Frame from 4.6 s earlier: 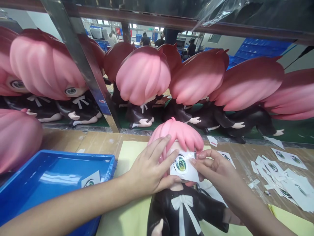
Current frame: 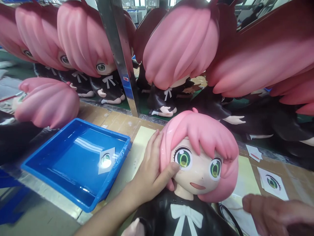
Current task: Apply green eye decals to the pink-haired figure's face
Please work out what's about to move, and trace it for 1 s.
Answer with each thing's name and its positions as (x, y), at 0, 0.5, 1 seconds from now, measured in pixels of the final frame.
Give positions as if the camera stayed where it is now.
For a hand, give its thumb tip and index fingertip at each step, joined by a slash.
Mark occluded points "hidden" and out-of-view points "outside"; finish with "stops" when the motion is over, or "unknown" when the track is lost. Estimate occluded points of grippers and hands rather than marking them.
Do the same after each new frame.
left hand: (175, 165)/(163, 132) (177, 167)/(165, 131) (177, 172)/(164, 132)

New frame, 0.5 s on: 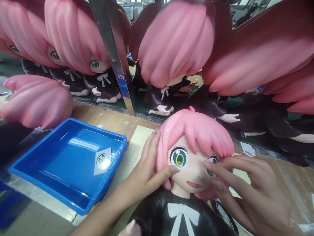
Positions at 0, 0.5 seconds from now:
right hand: (217, 173)/(209, 165) (208, 173)/(203, 161)

